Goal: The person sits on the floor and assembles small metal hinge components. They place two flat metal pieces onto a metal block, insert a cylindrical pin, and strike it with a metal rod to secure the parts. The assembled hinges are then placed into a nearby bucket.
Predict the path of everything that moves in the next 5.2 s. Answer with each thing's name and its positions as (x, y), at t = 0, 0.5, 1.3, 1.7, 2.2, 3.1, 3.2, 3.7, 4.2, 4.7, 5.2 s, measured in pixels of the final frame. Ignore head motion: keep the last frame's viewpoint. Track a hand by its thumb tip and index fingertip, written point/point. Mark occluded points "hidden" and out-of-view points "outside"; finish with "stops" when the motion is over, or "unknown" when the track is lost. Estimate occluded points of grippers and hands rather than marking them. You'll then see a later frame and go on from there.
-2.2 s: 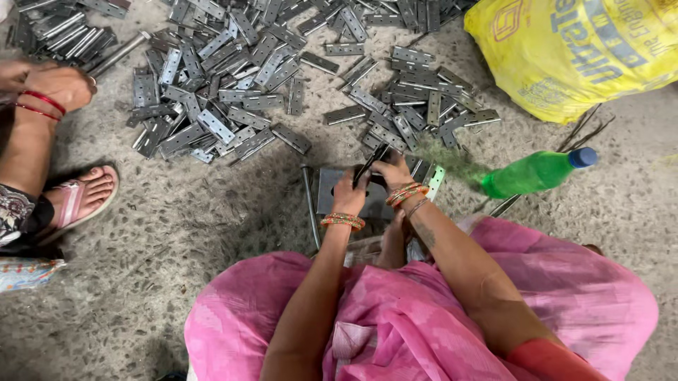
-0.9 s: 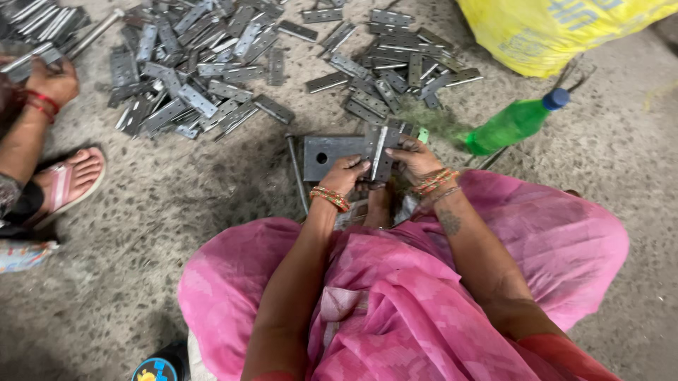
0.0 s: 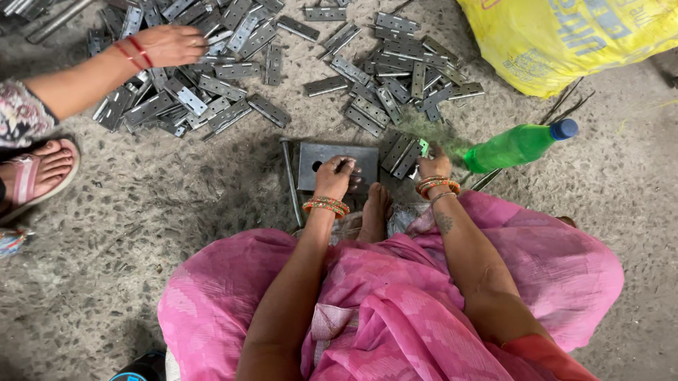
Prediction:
steel hinge: hidden (387, 99) (390, 101) (383, 123) (414, 146) (402, 161) (402, 161) (402, 161) hidden hidden hidden
steel hinge: hidden hidden hidden hidden hidden (397, 111) (396, 112) (380, 104) (380, 157) (312, 133) (312, 158)
left hand: (351, 162)/(354, 161) (349, 157)/(352, 156) (358, 158)/(359, 156) (359, 158)/(360, 157) (354, 153)/(355, 151) (354, 162)/(354, 161) (354, 163)/(354, 161) (354, 163)/(341, 150) (369, 176)/(361, 156) (325, 154)/(321, 150) (317, 164)/(315, 162)
right hand: (418, 153)/(432, 135) (368, 118)/(378, 99) (362, 134)/(382, 106) (368, 138)/(397, 122) (403, 147)/(419, 138) (396, 124)/(416, 109) (395, 125)/(415, 111) (385, 115)/(394, 106) (399, 154)/(399, 149) (411, 140)/(413, 135) (411, 140)/(412, 133)

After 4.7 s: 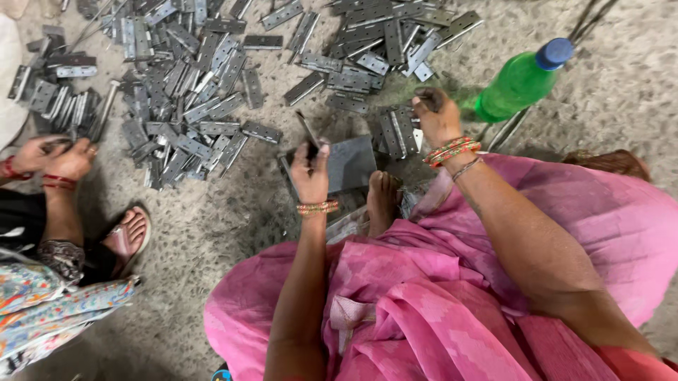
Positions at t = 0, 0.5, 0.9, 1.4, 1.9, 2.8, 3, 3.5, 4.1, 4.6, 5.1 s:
steel hinge: (308, 132) (322, 152) (326, 153) (323, 144) (347, 145) (368, 155) (369, 146) (399, 127) (392, 137) stops
steel hinge: hidden hidden hidden hidden hidden hidden hidden (346, 90) (346, 90) (361, 92) (349, 96)
left hand: (325, 149)/(322, 145) (325, 158)/(326, 155) (331, 160)/(335, 161) (330, 166)/(333, 166) (351, 165)/(353, 169) (367, 172)/(371, 171) (366, 164)/(367, 167) (406, 175)/(400, 161) (355, 122)/(350, 111) (348, 91)/(349, 78) (335, 107)/(336, 95)
right hand: (414, 100)/(417, 92) (416, 99)/(416, 90) (407, 105)/(409, 96) (400, 117)/(400, 108) (361, 151)/(369, 139) (377, 154)/(370, 148) (369, 146)/(375, 126) (397, 126)/(412, 116) (407, 135)/(419, 115) (402, 147)/(421, 126) (403, 139)/(415, 118)

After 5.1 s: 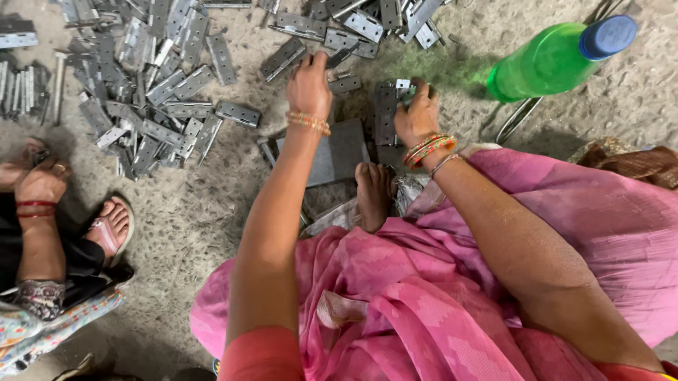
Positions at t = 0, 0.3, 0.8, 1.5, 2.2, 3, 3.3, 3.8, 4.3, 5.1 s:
steel hinge: (338, 58) (292, 96) (316, 132) (345, 126) (371, 124) (386, 118) (386, 118) (386, 118) (386, 118) hidden
steel hinge: hidden (350, 41) (350, 41) (350, 41) (350, 41) (350, 41) (360, 43) (352, 61) (289, 73) (302, 120)
left hand: (323, 70)/(323, 56) (283, 119)/(277, 106) (315, 144)/(309, 127) (339, 141)/(340, 135) (355, 121)/(354, 119) (352, 84)/(352, 71) (351, 31)/(353, 13) (347, 77)/(330, 65) (292, 86)/(296, 84) (312, 117)/(294, 107)
right hand: (403, 105)/(416, 79) (418, 79)/(429, 55) (373, 106)/(378, 88) (349, 122)/(350, 117) (371, 100)/(373, 78) (408, 96)/(417, 75) (401, 107)/(414, 86) (397, 110)/(413, 90) (403, 97)/(411, 77) (401, 79)/(408, 51)

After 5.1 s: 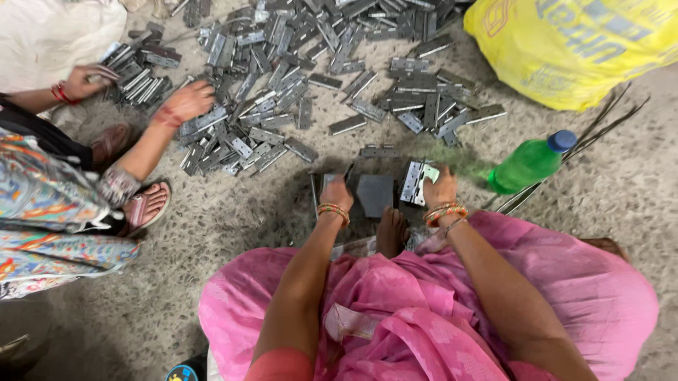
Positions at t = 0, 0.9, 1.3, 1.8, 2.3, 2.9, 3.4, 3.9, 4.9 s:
steel hinge: (349, 174) (391, 193) (394, 172) (390, 194) (393, 185) (422, 173) hidden hidden hidden
left hand: (350, 179)/(340, 169) (394, 196)/(384, 186) (393, 178)/(388, 173) (381, 200)/(379, 199) (388, 186)/(388, 190) (417, 198)/(420, 190) (415, 184)/(401, 170) (407, 192)/(407, 171) (415, 197)/(413, 172)
right hand: (426, 172)/(435, 156) (393, 177)/(396, 171) (393, 165)/(402, 153) (389, 186)/(388, 179) (425, 165)/(430, 158) (447, 167)/(453, 179) (421, 179)/(446, 185) (419, 179)/(450, 193) (424, 183)/(437, 189)

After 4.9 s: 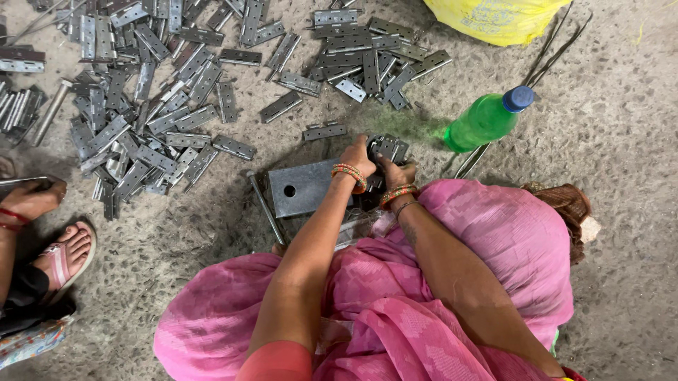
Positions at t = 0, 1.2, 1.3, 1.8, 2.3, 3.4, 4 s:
long metal bolt rod: (266, 208) (266, 208) (266, 208) (266, 208) (262, 192) (235, 185) (311, 190)
stack of steel hinges: (386, 155) (309, 194) (310, 194) (313, 180) (315, 181) (321, 181) (322, 180)
left hand: (372, 163)/(364, 137) (326, 186)/(310, 165) (326, 184)/(311, 163) (329, 177)/(313, 151) (266, 197)/(260, 195) (241, 179)/(249, 185) (310, 208)/(304, 195)
right hand: (377, 148)/(392, 151) (322, 193)/(320, 163) (324, 193)/(322, 159) (332, 185)/(331, 152) (326, 182)/(324, 158) (320, 187)/(319, 166) (324, 186)/(321, 163)

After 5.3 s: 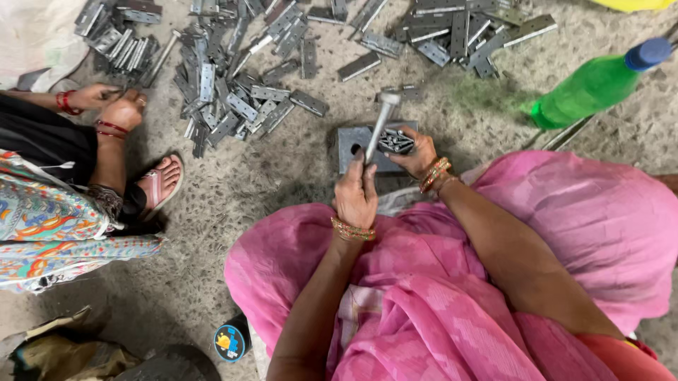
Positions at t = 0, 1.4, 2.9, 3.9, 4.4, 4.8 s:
long metal bolt rod: (377, 131) (372, 135) (299, 172) (308, 182) stops
stack of steel hinges: (394, 142) (396, 141) (396, 140) (403, 143) (411, 143) (423, 127)
left hand: (370, 169)/(363, 151) (367, 161)/(361, 149) (314, 169)/(315, 168) (395, 154)/(388, 127) (414, 149)/(401, 136) (427, 139)/(403, 121)
right hand: (387, 156)/(389, 136) (387, 155)/(390, 136) (388, 157)/(390, 134) (396, 161)/(399, 135) (413, 136)/(419, 135) (423, 121)/(444, 122)

